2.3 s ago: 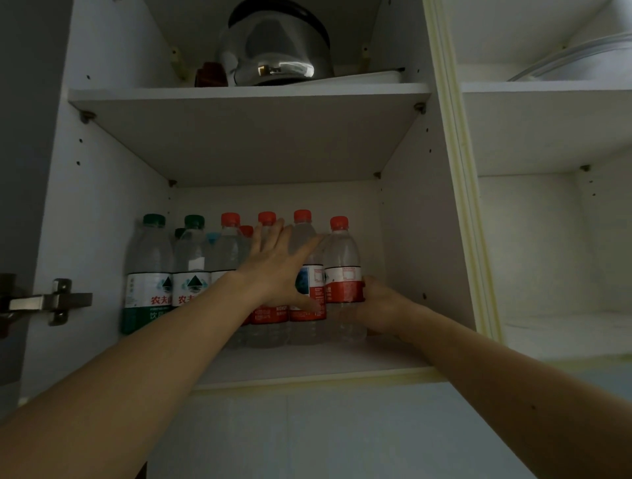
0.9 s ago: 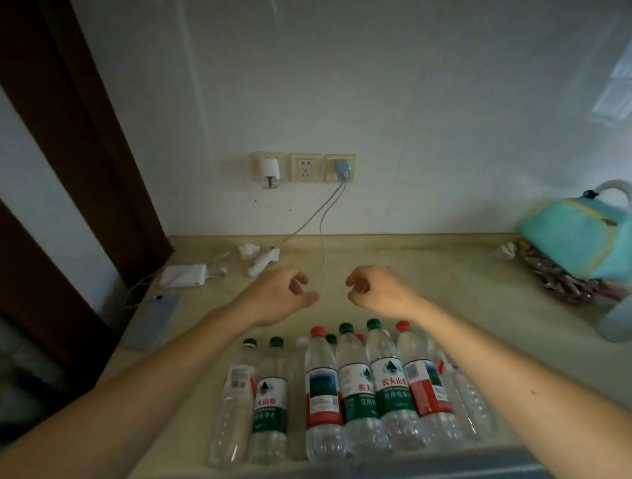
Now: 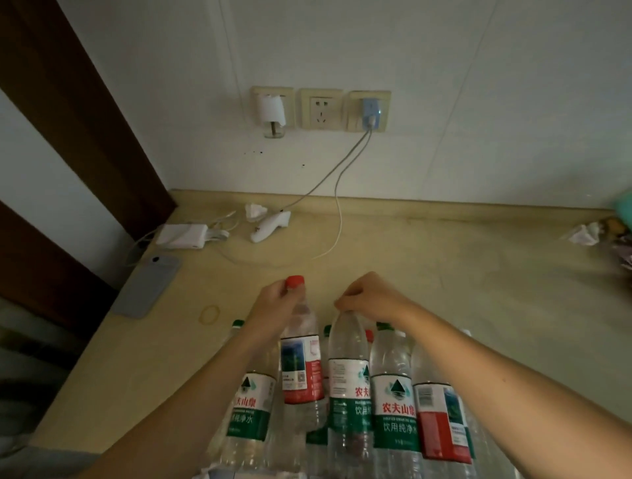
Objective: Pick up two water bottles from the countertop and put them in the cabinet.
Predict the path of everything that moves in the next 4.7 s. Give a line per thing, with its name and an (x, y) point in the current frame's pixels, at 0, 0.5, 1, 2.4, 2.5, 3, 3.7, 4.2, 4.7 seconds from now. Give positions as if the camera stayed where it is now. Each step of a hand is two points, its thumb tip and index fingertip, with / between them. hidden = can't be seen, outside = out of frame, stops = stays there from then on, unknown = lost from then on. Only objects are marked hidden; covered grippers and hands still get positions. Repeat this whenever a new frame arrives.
red-capped water bottle with landscape label: (301, 360) (297, 261) (296, 268) hidden hidden hidden hidden hidden hidden
green-capped water bottle: (350, 385) (341, 267) (341, 272) hidden hidden hidden hidden hidden hidden
left hand: (302, 284)/(306, 293) (318, 237)/(314, 223) (318, 261)/(314, 245) unknown
right hand: (336, 304)/(342, 311) (344, 255)/(351, 240) (347, 258)/(358, 237) unknown

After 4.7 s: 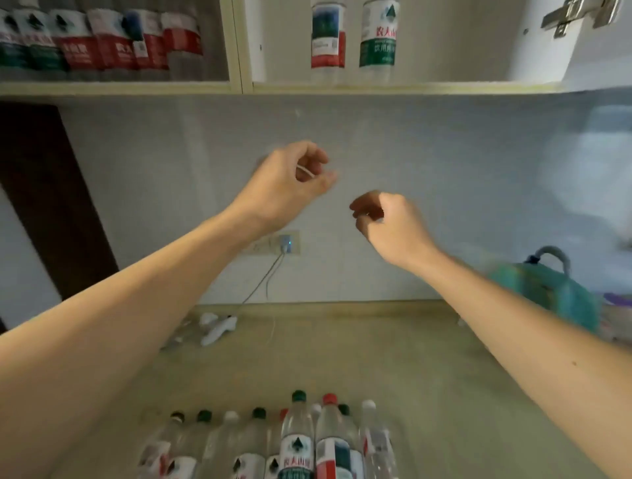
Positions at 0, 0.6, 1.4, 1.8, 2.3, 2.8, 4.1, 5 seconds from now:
green-capped water bottle: (297, 444) (297, 444) (292, 446) (299, 359) (303, 360) (305, 365) (235, 34) (340, 15)
red-capped water bottle with red label: (333, 446) (333, 446) (330, 441) (330, 353) (337, 355) (341, 354) (372, 52) (393, 11)
left hand: (335, 172)/(326, 164) (308, 410)/(288, 396) (304, 386)/(303, 384) (309, 338)/(304, 325) (312, 350)/(304, 337) (320, 377)/(304, 360) (278, 67)/(257, 42) (362, 11)/(342, 14)
right hand: (360, 217)/(349, 209) (322, 415)/(335, 391) (332, 410)/(334, 406) (325, 355)/(341, 328) (331, 366)/(342, 338) (330, 385)/(339, 354) (348, 107)/(377, 75) (375, 9)/(390, 18)

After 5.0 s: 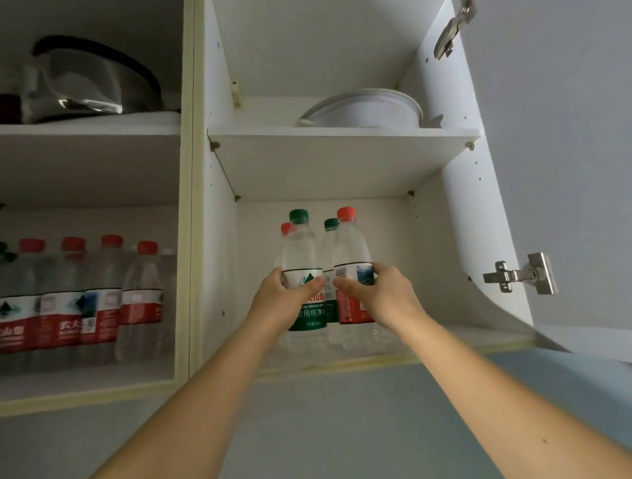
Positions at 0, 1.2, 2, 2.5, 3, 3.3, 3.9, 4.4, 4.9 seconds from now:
left hand: (323, 275)/(304, 274) (279, 340)/(281, 349) outside unknown
right hand: (335, 273)/(350, 273) (350, 403)/(352, 387) outside outside outside outside outside outside outside

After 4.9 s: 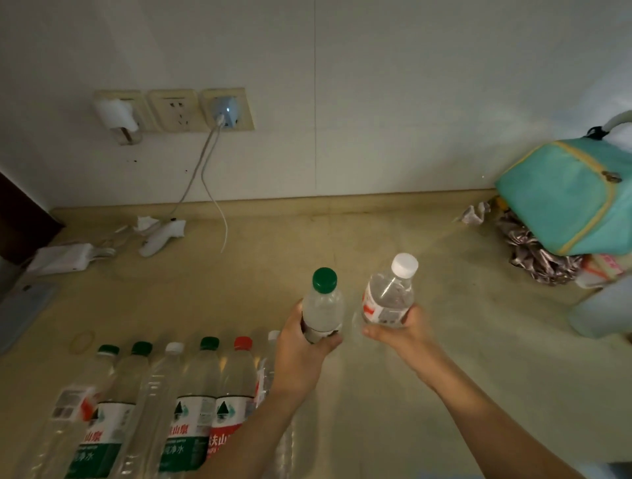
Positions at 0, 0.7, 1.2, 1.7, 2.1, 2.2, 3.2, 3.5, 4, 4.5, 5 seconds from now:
red-capped water bottle with red label: (232, 410) (232, 410) (232, 410) (232, 410) (232, 410) (232, 410) (232, 410) (232, 410) (232, 410) (248, 421) (264, 417)
white-capped Wahaha water bottle: (274, 400) (274, 400) (274, 400) (274, 400) (274, 400) (274, 400) (274, 400) (274, 400) (274, 400) (293, 411) (308, 407)

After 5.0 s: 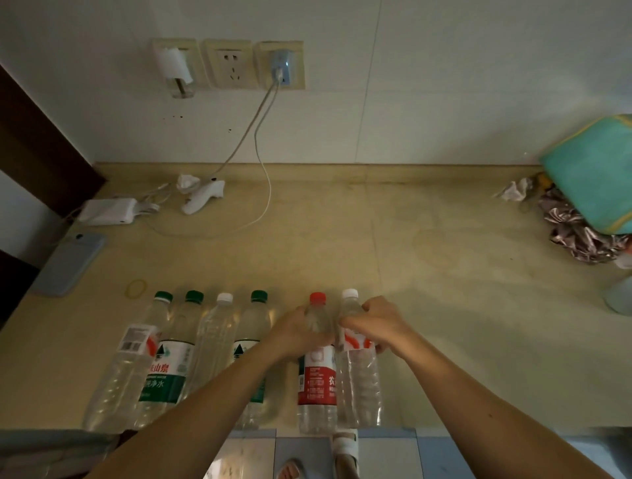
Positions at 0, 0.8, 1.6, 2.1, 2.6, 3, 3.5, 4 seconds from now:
red-capped water bottle with red label: (317, 365) (311, 300) (319, 276) (267, 119) hidden hidden hidden hidden
white-capped Wahaha water bottle: (358, 359) (369, 292) (370, 278) (423, 156) hidden hidden hidden hidden
left hand: (337, 332)/(324, 319) (331, 298)/(312, 253) (333, 312)/(313, 278) (323, 171)/(294, 127) unknown
right hand: (344, 319)/(355, 325) (354, 290)/(370, 255) (350, 310)/(361, 278) (357, 215)/(386, 161) unknown

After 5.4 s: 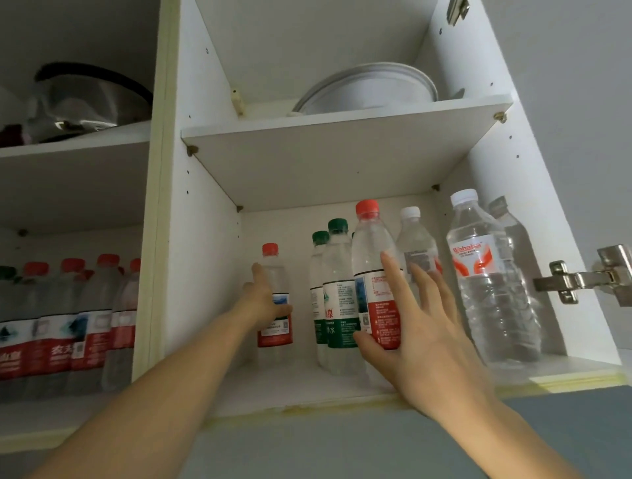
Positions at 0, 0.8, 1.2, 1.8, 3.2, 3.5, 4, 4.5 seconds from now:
red-capped water bottle with landscape label: (274, 306) (272, 307) (260, 306) (255, 296) stops
green-capped water bottle: (318, 299) (318, 299) (318, 299) (318, 299) (291, 304) (293, 304) (290, 303) (287, 304)
left hand: (290, 306)/(262, 265) (284, 345)/(286, 274) (270, 337)/(273, 277) (306, 267)/(304, 265) (300, 302)/(286, 294) (305, 316)/(281, 254) (300, 322)/(293, 260) (296, 322)/(294, 267)
right hand: (353, 330)/(395, 245) (371, 334)/(407, 254) (367, 331)/(409, 249) (369, 333)/(404, 250) stops

